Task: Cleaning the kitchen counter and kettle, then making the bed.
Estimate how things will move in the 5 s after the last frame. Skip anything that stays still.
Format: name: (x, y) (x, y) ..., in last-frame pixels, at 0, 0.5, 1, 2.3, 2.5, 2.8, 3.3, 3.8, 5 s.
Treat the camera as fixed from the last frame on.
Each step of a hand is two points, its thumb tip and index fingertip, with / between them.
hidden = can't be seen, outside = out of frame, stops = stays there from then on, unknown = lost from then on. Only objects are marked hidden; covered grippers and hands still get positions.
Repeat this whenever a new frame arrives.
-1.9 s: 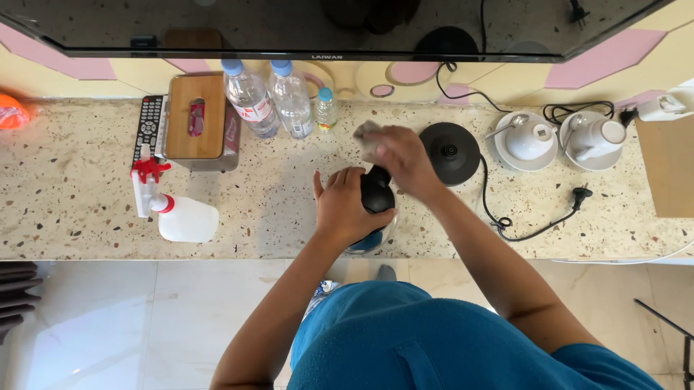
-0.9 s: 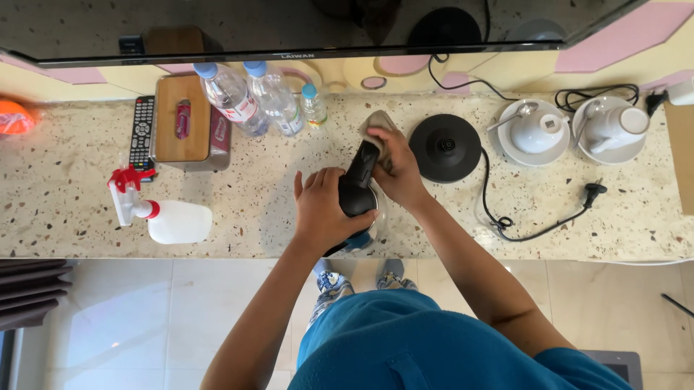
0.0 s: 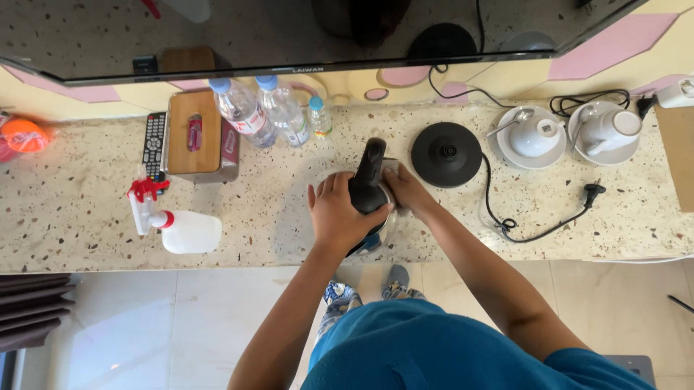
steel electric kettle with black lid: (363, 206) (364, 213) (371, 215) (378, 171) (379, 168) (378, 165) (374, 142) (376, 157) (376, 157)
grey cleaning cloth: (390, 173) (405, 213) (440, 182) (412, 202) (383, 217) (409, 203) (400, 196) (455, 155) (514, 161)
round black kettle base with cord: (446, 154) (446, 154) (446, 154) (446, 154) (446, 154) (446, 154) (446, 154) (446, 154) (472, 179)
left hand: (387, 209)/(353, 175) (334, 189)/(342, 170) (345, 164)/(337, 140) (360, 195)/(344, 199) (362, 194)/(348, 198) (365, 197)/(345, 197) (365, 178)/(347, 184) (362, 190)/(325, 174) (484, 220)/(481, 208)
right hand: (386, 174)/(386, 170) (401, 235)/(393, 231) (446, 194)/(432, 196) (424, 200)/(410, 193) (384, 224)/(390, 215) (427, 193)/(411, 184) (435, 190)/(414, 182) (427, 160)/(433, 142) (519, 145)/(513, 126)

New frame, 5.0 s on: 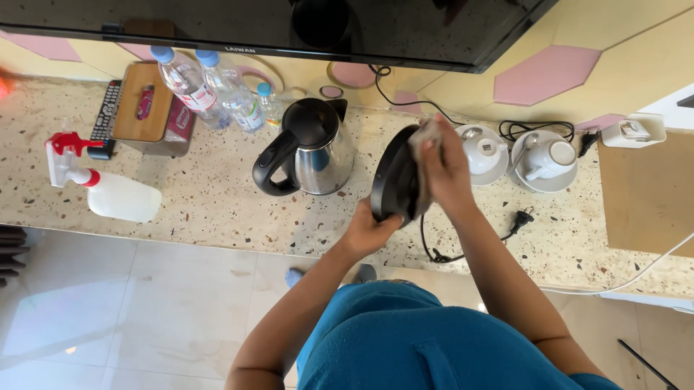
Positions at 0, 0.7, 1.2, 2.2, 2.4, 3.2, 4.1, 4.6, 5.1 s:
grey cleaning cloth: (424, 157) (399, 162) (434, 161) (553, 165) (567, 147) (554, 146) (480, 213) (436, 217) (401, 206)
round black kettle base with cord: (397, 175) (384, 166) (397, 170) (401, 129) (396, 122) (395, 106) (386, 122) (351, 129) (351, 129)
left hand: (401, 216)/(401, 205) (389, 209)/(390, 192) (388, 204)/(384, 184) (392, 172)/(386, 158) (393, 153)/(386, 154) (408, 137)/(402, 139) (370, 161)/(385, 175) (370, 158)/(386, 178) (287, 158)/(264, 155)
right hand: (428, 141)/(426, 124) (384, 176)/(377, 145) (468, 192)/(449, 184) (571, 140)/(571, 140) (602, 97)/(593, 108) (581, 106)/(572, 116) (474, 175)/(460, 172) (422, 185)/(413, 183) (389, 173)/(386, 167)

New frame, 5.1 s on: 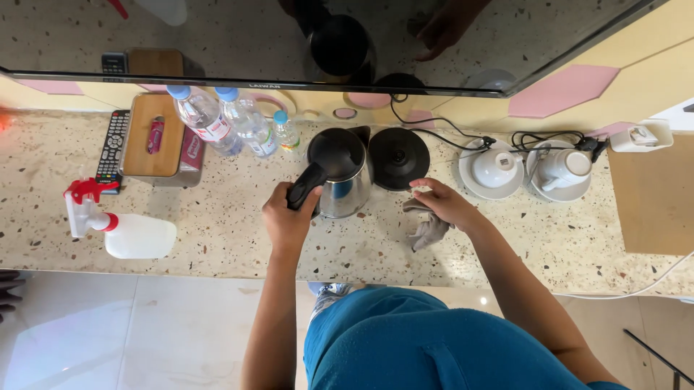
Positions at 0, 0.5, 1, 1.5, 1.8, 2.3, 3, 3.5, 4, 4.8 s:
steel electric kettle with black lid: (337, 170) (397, 153) (414, 141) (407, 141) (413, 138) (406, 143) (415, 147) (421, 154) (417, 152) (427, 160)
grey cleaning cloth: (428, 225) (440, 232) (462, 247) (459, 244) (448, 223) (443, 183) (450, 175) (458, 188) (462, 210) (336, 303)
left hand: (320, 189)/(295, 186) (369, 169)/(345, 160) (390, 144)/(368, 139) (382, 138)/(359, 134) (392, 139)/(368, 119) (365, 149)/(358, 152) (368, 144)/(371, 153) (376, 150)/(379, 162) (375, 161)/(362, 163) (322, 298)/(314, 286)
right hand: (416, 194)/(410, 186) (441, 199)/(432, 193) (470, 212)/(459, 206) (457, 210)/(448, 204) (439, 182)/(450, 165) (455, 125)/(447, 115) (472, 121)/(453, 128) (484, 131)/(463, 140) (489, 177)/(479, 169) (343, 292)/(325, 284)

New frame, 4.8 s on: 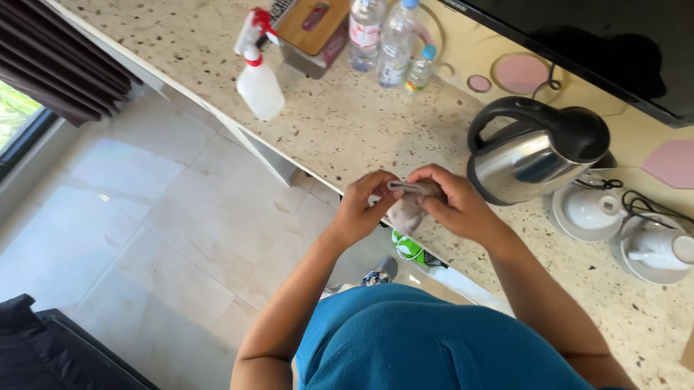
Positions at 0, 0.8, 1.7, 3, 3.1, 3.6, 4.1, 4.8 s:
grey cleaning cloth: (409, 204) (203, 224) (177, 79) (230, 68) (192, 56) outside outside (212, 105)
left hand: (398, 194)/(396, 181) (163, 194)/(167, 191) (167, 100)/(178, 104) outside/(76, 5) outside/(68, 1) outside outside (198, 33)/outside
right hand: (421, 197)/(411, 181) (239, 217)/(245, 201) (157, 66)/(175, 75) (205, 71)/(228, 63) (165, 68)/(179, 52) outside outside (204, 88)/(224, 91)

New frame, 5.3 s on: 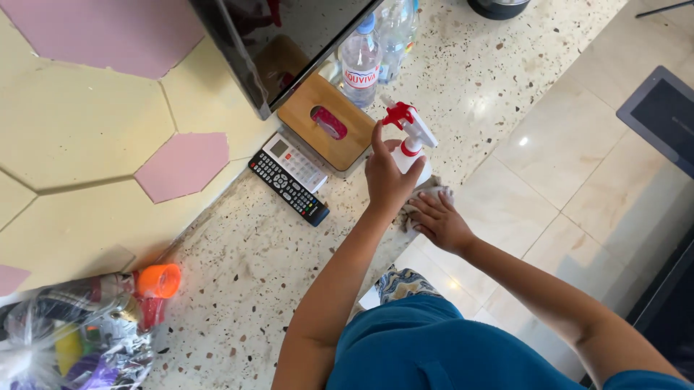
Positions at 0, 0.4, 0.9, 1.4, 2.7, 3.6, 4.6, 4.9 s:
grey cleaning cloth: (427, 206) (441, 179) (429, 108) (444, 62) (239, 217) stops
white spray bottle with red trigger: (410, 154) (402, 157) (377, 197) (351, 229) (179, 267) (188, 262) stops
left hand: (423, 161)/(378, 124) (413, 152)/(378, 120) (387, 187)/(360, 156) (359, 222)/(341, 201) (169, 260)/(120, 254) (220, 304)/(159, 301) outside outside
right hand: (417, 230)/(412, 215) (433, 207)/(427, 186) (413, 127)/(417, 105) (422, 79)/(427, 58) (247, 244)/(222, 227) (320, 303)/(312, 279) outside outside

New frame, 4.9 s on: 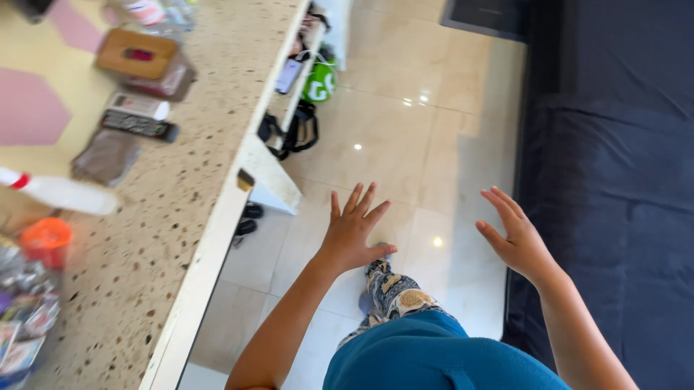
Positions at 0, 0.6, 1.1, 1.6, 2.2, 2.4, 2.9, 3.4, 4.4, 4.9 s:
dark navy duvet: (613, 238) (613, 238) (613, 238) (613, 238) outside outside outside outside outside outside
left hand: (396, 251)/(389, 202) (602, 259)/(631, 220) (692, 193)/outside (655, 94)/(660, 85) (612, 117)/(607, 111) (615, 116)/(616, 108) (594, 105)/(583, 104) (590, 85)/(576, 88) outside outside
right hand: (478, 225)/(483, 194) outside outside outside outside outside (688, 98)/outside (646, 103)/(657, 113) outside outside

